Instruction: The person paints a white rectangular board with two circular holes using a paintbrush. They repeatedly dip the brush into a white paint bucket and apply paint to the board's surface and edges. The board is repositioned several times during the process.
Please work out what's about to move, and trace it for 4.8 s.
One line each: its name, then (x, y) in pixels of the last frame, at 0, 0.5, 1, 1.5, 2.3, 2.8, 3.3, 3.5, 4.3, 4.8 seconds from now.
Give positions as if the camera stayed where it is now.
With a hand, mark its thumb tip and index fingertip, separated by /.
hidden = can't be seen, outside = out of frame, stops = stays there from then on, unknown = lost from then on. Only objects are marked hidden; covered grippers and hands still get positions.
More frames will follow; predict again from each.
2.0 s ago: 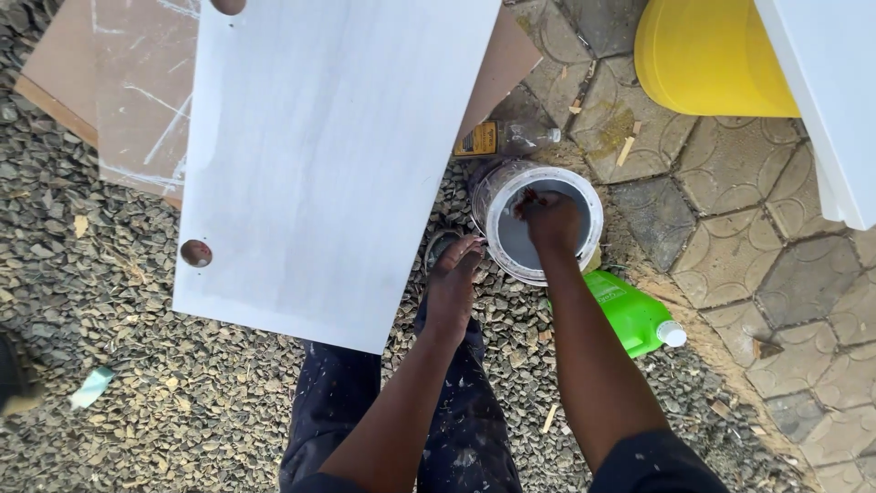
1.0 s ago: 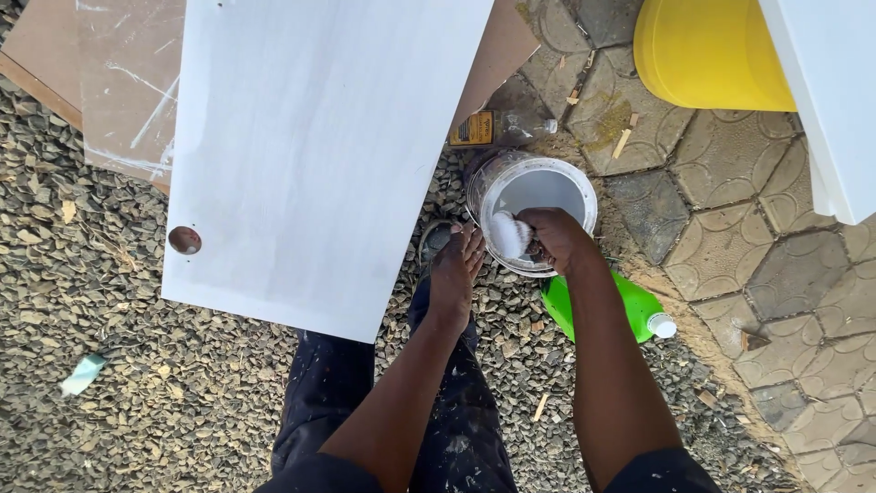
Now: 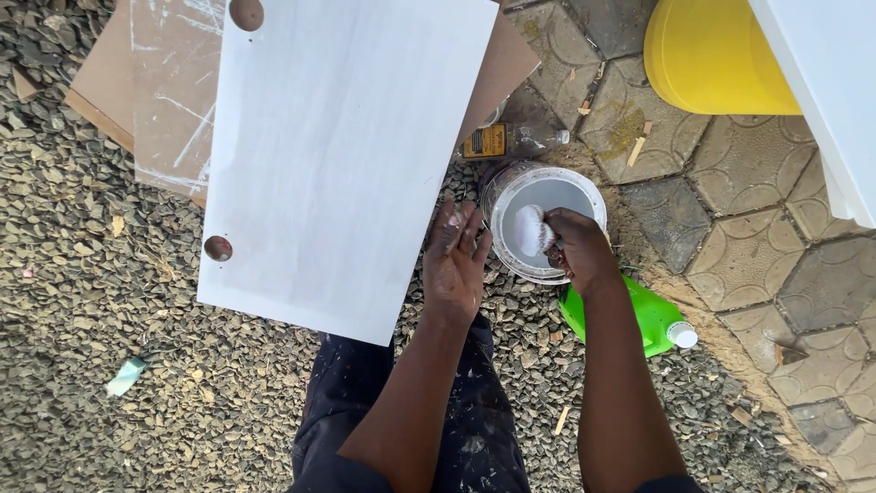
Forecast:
white board with two holes: (342, 155) (353, 167) (370, 160) (376, 162) (371, 156) (353, 158) (344, 165) (348, 170) stops
round white paint applicator brush: (534, 231) (541, 215) (536, 186) (450, 255) (448, 255) (460, 219) (537, 112) (591, 48) (522, 156) (496, 188)
left hand: (451, 221)/(452, 203) (425, 248)/(438, 239) (443, 153)/(441, 192) (428, 134)/(400, 178) (429, 131)/(401, 176) (411, 124)/(394, 174) (422, 149)/(392, 190) (420, 156)/(391, 192) (418, 208)/(372, 125) (416, 208)/(373, 127)
right hand: (548, 222)/(541, 224) (550, 219)/(532, 189) (542, 201)/(555, 184) (459, 261)/(456, 262) (454, 250)/(457, 259) (458, 216)/(468, 209) (559, 111)/(555, 115) (605, 52)/(595, 50) (533, 154)/(531, 141) (506, 208)/(514, 206)

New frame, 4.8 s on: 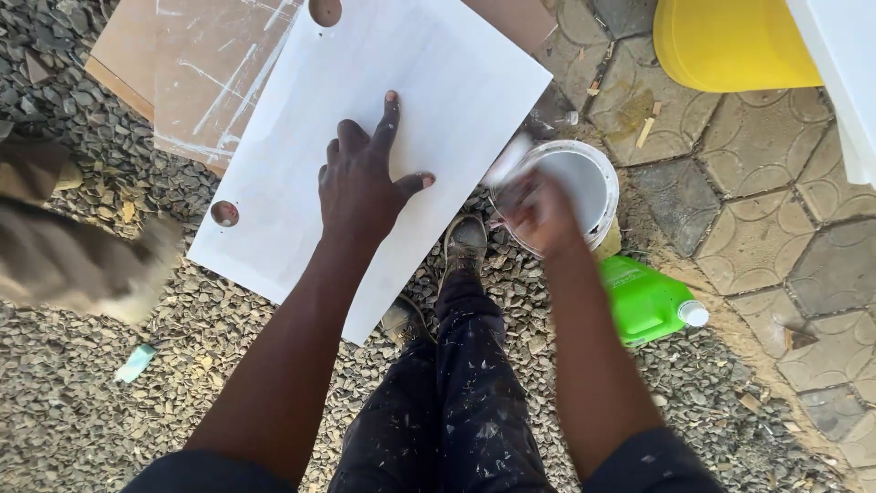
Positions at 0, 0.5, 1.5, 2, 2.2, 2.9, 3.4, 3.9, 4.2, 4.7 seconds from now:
white board with two holes: (372, 140) (365, 138) (360, 136) (368, 136) (371, 135) (375, 136) (372, 148) (374, 146) (375, 156) (370, 164)
round white paint applicator brush: (509, 163) (584, 83) (476, 53) (611, 89) (592, 54) (553, 122) (546, 113) (548, 135) (495, 194) (481, 209)
left hand: (432, 179)/(391, 96) (427, 179)/(384, 95) (428, 179)/(384, 98) (428, 174)/(385, 95) (431, 174)/(386, 95) (448, 154)/(392, 98) (436, 138)/(379, 102) (436, 154)/(384, 104) (428, 184)/(383, 117) (413, 220)/(378, 113)
right hand: (519, 182)/(527, 180) (609, 79)/(616, 80) (491, 58)/(485, 57) (627, 79)/(617, 63) (602, 43)/(594, 28) (550, 115)/(535, 117) (560, 109)/(548, 94) (552, 130)/(534, 115) (493, 191)/(484, 172) (489, 209)/(488, 208)

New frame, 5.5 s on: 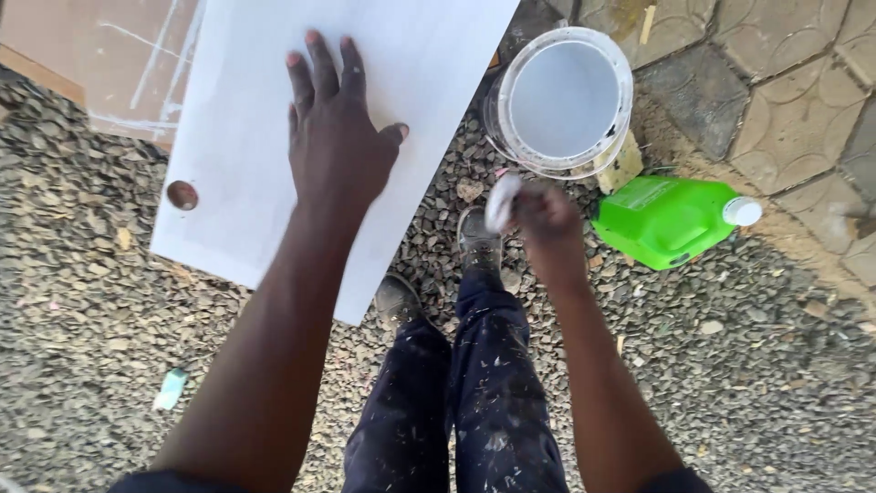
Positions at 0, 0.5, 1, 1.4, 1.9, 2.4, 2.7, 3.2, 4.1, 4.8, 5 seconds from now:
white board with two holes: (335, 110) (336, 98) (336, 98) (336, 98) (336, 98) (336, 98) (336, 98) (339, 110) (346, 88) (336, 90) (335, 94)
round white paint applicator brush: (504, 204) (542, 93) (540, 102) (543, 112) (548, 122) (571, 140) (487, 173) (424, 229) (453, 185) (337, 344) (380, 247)
left hand: (401, 130)/(341, 38) (517, 210)/(505, 166) (506, 219)/(516, 204) (529, 170)/(508, 163) (505, 158)/(513, 149) (514, 194)/(521, 180) (390, 117)/(342, 114) (387, 134)/(316, 89) (390, 131)/(315, 88) (385, 132)/(318, 98) (384, 132)/(316, 98)
right hand: (514, 193)/(513, 198) (539, 93)/(542, 81) (543, 93)/(544, 94) (558, 104)/(552, 101) (555, 111)/(553, 117) (584, 138)/(564, 130) (497, 192)/(503, 174) (439, 238)/(434, 233) (459, 193)/(458, 189) (348, 365)/(336, 357) (395, 261)/(370, 254)

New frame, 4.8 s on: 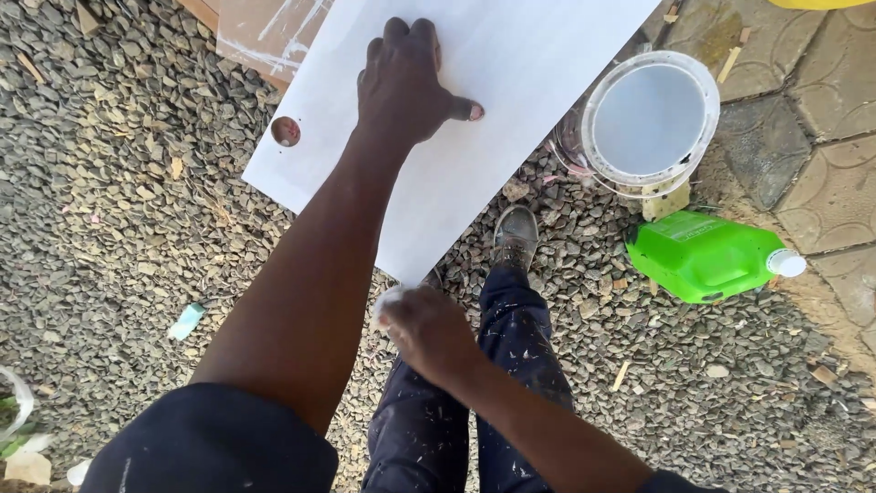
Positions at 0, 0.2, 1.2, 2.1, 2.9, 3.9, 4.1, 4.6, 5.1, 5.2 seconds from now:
white board with two holes: (445, 66) (444, 69) (447, 62) (449, 76) (440, 83) (433, 81) stops
round white paint applicator brush: (389, 304) (453, 221) (571, 73) (469, 243) (514, 179) (510, 320) (553, 297) (636, 229) (670, 161) (646, 154)
left hand: (482, 114)/(431, 70) (483, 114)/(431, 69) (470, 112)/(436, 70) (478, 115)/(426, 65) (473, 115)/(421, 69) (448, 274)/(458, 273) (450, 308)/(468, 296) (566, 249)/(589, 291) (558, 202)/(551, 183) (536, 182)/(550, 184)
right hand: (395, 325)/(387, 316) (463, 237)/(446, 225) (572, 54)/(584, 58) (487, 239)/(476, 238) (512, 171)/(499, 149) (524, 323)/(499, 293) (563, 300)/(538, 271) (677, 209)/(648, 209) (701, 185)/(682, 160) (673, 164)/(652, 153)

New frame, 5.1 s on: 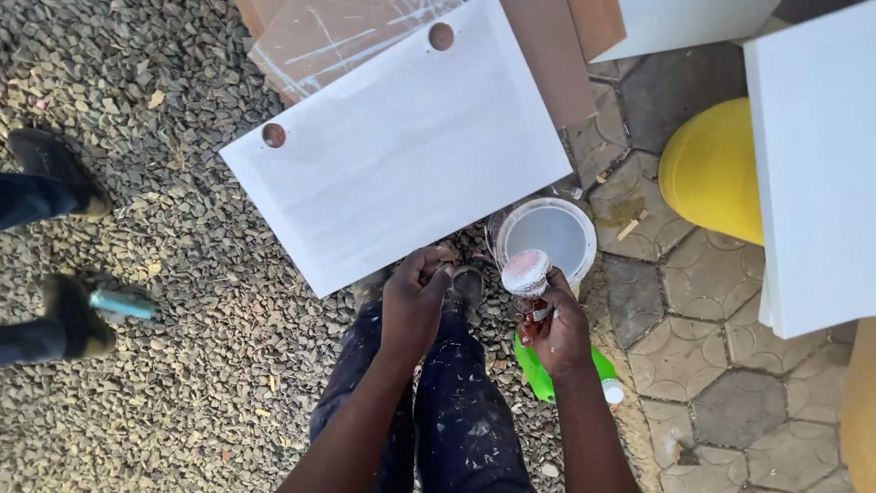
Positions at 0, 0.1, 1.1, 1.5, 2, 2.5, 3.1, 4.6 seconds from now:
round white paint applicator brush: (527, 274) (514, 262) (446, 162) (473, 180) (538, 240) (546, 226) (538, 235) (405, 210)
left hand: (441, 269)/(445, 254) (431, 249)/(441, 255) (306, 127)/(310, 131) (386, 200)/(399, 199) (493, 271)/(490, 257) (499, 265)/(490, 244) (505, 256)/(497, 229) (357, 179)/(353, 98)
right hand: (538, 297)/(535, 276) (526, 276)/(518, 263) (461, 173)/(460, 159) (483, 179)/(492, 171) (526, 246)/(539, 228) (541, 226)/(540, 222) (541, 231)/(540, 235) (417, 209)/(413, 197)

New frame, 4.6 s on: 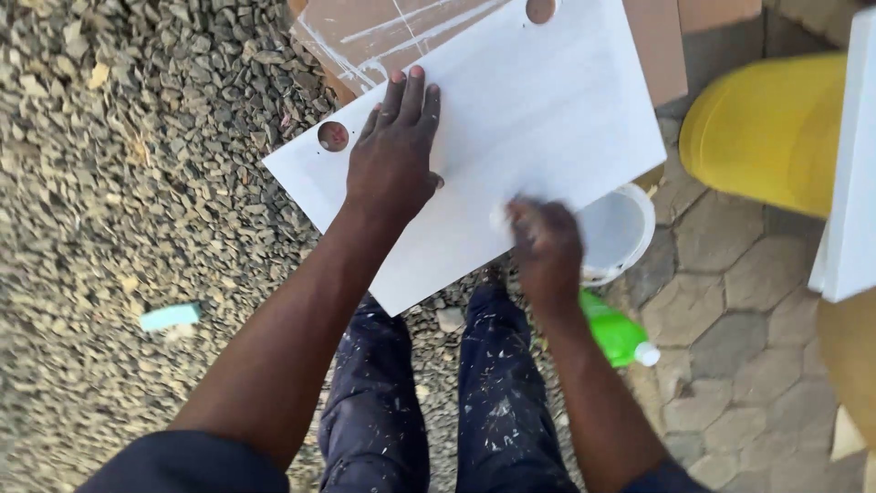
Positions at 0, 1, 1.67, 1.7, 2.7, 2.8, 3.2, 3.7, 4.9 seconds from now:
round white paint applicator brush: (504, 218) (424, 274) (374, 286) (399, 276) (468, 220) (574, 169) (669, 138) (574, 144) (668, 159)
left hand: (434, 183)/(433, 88) (417, 134)/(430, 79) (411, 158)/(434, 80) (408, 155)/(434, 80) (412, 158)/(435, 79) (407, 154)/(433, 78) (405, 158)/(430, 84) (415, 162)/(432, 86) (403, 165)/(426, 83)
right hand: (518, 217)/(512, 203) (433, 284)/(421, 268) (393, 297)/(381, 283) (402, 292)/(388, 278) (469, 221)/(466, 213) (592, 157)/(585, 164) (671, 119)/(684, 132) (582, 127)/(585, 145) (687, 151)/(698, 165)

